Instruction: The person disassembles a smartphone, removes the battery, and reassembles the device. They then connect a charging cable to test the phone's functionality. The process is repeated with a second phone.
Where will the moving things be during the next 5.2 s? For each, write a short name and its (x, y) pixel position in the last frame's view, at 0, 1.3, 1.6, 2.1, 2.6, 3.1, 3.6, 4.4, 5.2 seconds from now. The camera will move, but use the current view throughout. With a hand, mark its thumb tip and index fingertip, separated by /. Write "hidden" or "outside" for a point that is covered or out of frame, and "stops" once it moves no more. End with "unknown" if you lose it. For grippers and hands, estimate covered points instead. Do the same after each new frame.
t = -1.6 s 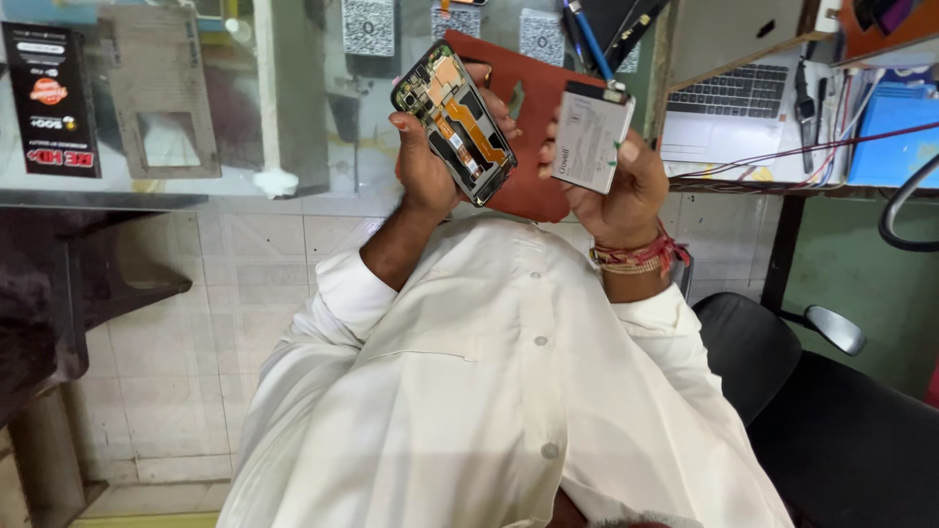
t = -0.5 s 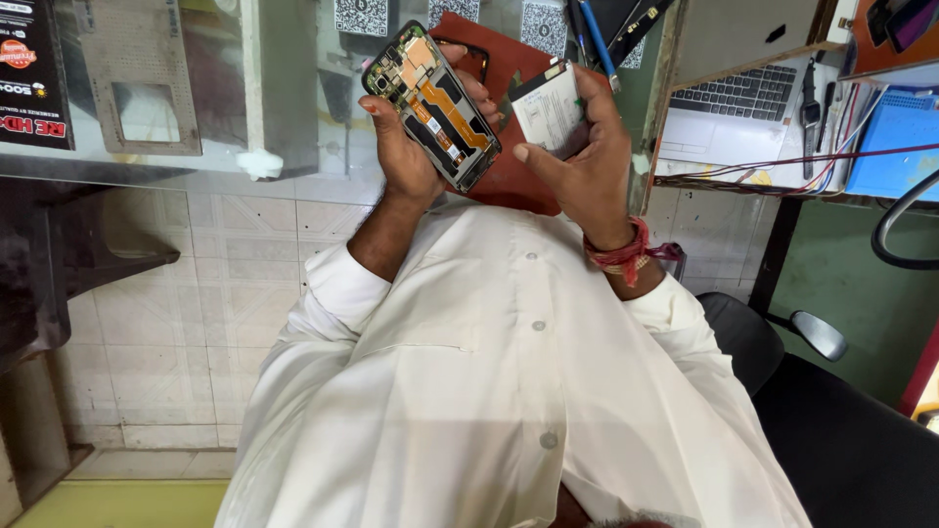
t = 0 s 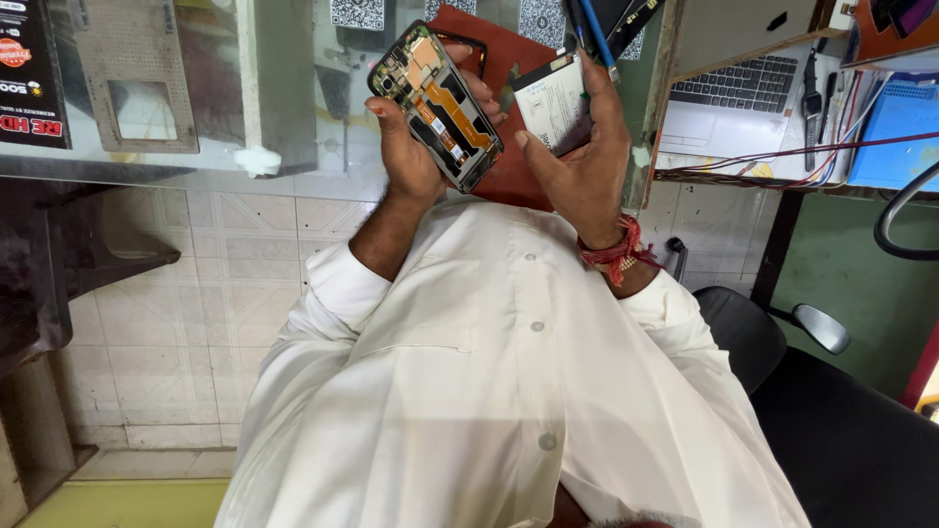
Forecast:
black smartphone with open back: (436, 107) (443, 92) (441, 91) (439, 99) (442, 101) (445, 102) (450, 102) (458, 102) (458, 108)
silver phone battery: (553, 106) (464, 118) (464, 119) (460, 124) (462, 130) (462, 133) (468, 132) stops
left hand: (365, 105)/(460, 54) (381, 100)/(451, 46) (379, 98)/(452, 49) (379, 103)/(455, 49) (382, 107)/(459, 50) (388, 105)/(466, 52) (399, 109)/(480, 54) (400, 113)/(490, 53) (397, 116)/(490, 56)
right hand: (523, 134)/(582, 61) (447, 144)/(483, 64) (448, 148)/(477, 68) (452, 154)/(468, 76) (452, 159)/(469, 83) (452, 158)/(460, 83) (456, 155)/(462, 80) (459, 154)/(470, 80) (460, 157)/(473, 84)

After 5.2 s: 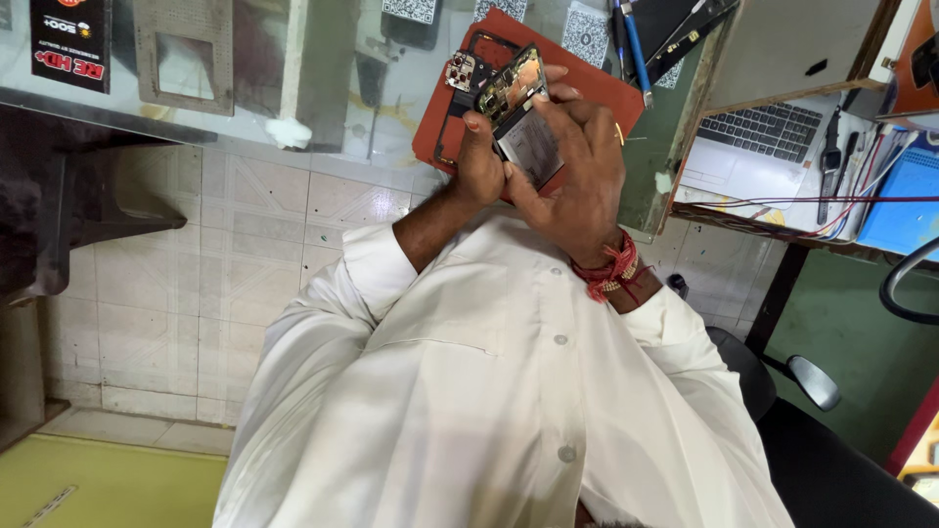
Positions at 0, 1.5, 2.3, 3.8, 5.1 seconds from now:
black smartphone with open back: (521, 117) (500, 113) (516, 112) (541, 114) (523, 57)
silver phone battery: (531, 147) (511, 128) (521, 131) hidden hidden
left hand: (463, 117)/(557, 71) (432, 75)/(528, 59) (455, 70)/(548, 64) (503, 98)/(542, 73) (533, 86)/(533, 42)
right hand: (514, 165)/(543, 96) (598, 133)/(601, 110) (503, 208)/(537, 153) (547, 166)/(561, 153) (678, 227)/(675, 223)

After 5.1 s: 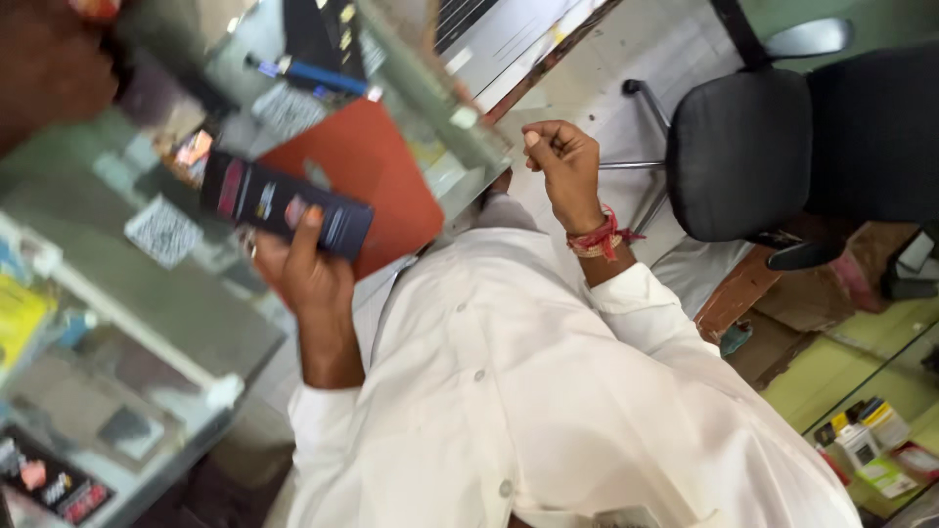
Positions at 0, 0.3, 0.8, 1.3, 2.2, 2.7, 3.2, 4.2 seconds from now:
black smartphone with open back: (286, 205) (307, 216) (367, 315) (330, 282) (315, 172) (319, 184) (324, 193) (315, 200)
red charging cable with green and white plug: hidden hidden outside (610, 87) (547, 133) (484, 165) (468, 159) (470, 158)
left hand: (316, 211)/(279, 189) (330, 215)/(310, 206) (391, 303)/(384, 309) (356, 272)/(342, 274) (327, 174)/(316, 158) (331, 180)/(318, 175) (338, 189)/(325, 187) (342, 197)/(325, 196)
right hand: (531, 133)/(526, 130) (612, 40)/(606, 52) outside (585, 137)/(581, 154) (570, 189)/(561, 171) (440, 212)/(432, 197) (406, 212)/(404, 209) (408, 212)/(410, 202)

